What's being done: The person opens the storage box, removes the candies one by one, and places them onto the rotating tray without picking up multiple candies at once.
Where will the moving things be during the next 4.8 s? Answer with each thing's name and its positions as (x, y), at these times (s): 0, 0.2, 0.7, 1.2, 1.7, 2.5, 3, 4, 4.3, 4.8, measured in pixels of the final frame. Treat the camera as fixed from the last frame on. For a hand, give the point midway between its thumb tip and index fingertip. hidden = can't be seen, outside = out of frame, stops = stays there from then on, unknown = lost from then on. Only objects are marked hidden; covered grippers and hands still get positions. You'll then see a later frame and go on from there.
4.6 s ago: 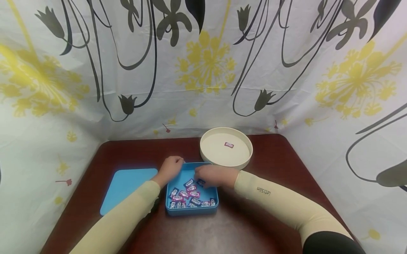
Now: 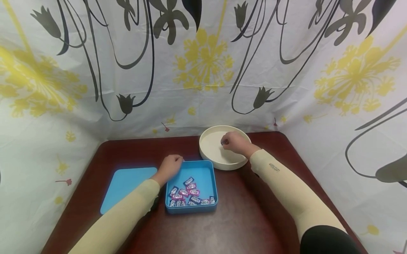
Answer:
right hand: (227, 145) (227, 147) (230, 151) (229, 150) (225, 145) (211, 153) (192, 169) (188, 183) stops

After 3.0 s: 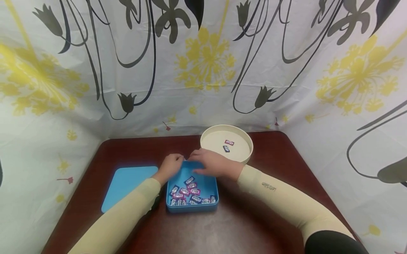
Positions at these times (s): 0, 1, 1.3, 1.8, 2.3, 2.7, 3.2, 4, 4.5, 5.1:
blue wrapped candy: (189, 181) (189, 181) (189, 180) (189, 180) (188, 180) (188, 180) (189, 179) (194, 169) (215, 150) (230, 143)
right hand: (193, 168) (189, 182) (189, 183) (190, 182) (190, 183) (189, 184) (189, 183) (195, 171) (217, 153) (234, 146)

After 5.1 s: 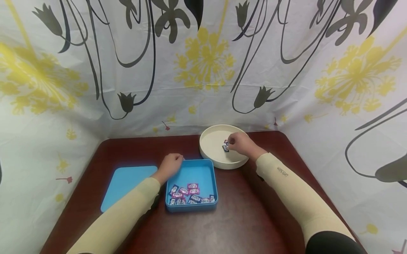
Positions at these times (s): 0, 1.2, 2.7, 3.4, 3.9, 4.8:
right hand: (233, 145) (235, 149) (231, 143) (216, 149) (199, 168) (193, 187)

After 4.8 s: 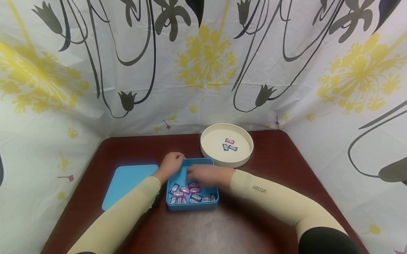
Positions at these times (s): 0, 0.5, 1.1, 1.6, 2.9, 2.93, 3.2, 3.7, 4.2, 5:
pink wrapped candy: (193, 185) (193, 183) (193, 183) (193, 183) (195, 179) (196, 177) (198, 173) (213, 156) (229, 146) (236, 140)
right hand: (194, 186) (194, 187) (195, 188) (195, 186) (195, 182) (195, 182) (197, 177) (210, 159) (230, 146) (237, 143)

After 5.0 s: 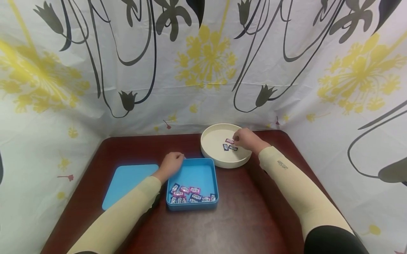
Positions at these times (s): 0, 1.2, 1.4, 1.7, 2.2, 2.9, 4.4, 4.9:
right hand: (237, 143) (239, 146) (238, 146) (239, 147) (239, 142) (227, 145) (194, 194) (194, 194)

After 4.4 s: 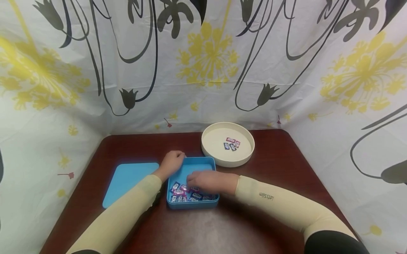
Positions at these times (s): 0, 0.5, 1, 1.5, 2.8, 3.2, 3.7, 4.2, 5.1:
pink wrapped candy: (195, 189) (195, 189) (195, 188) (196, 187) (195, 183) (195, 182) (196, 182) (195, 175) (207, 156)
right hand: (195, 193) (195, 193) (196, 191) (196, 191) (197, 188) (197, 188) (196, 188) (196, 179) (206, 159)

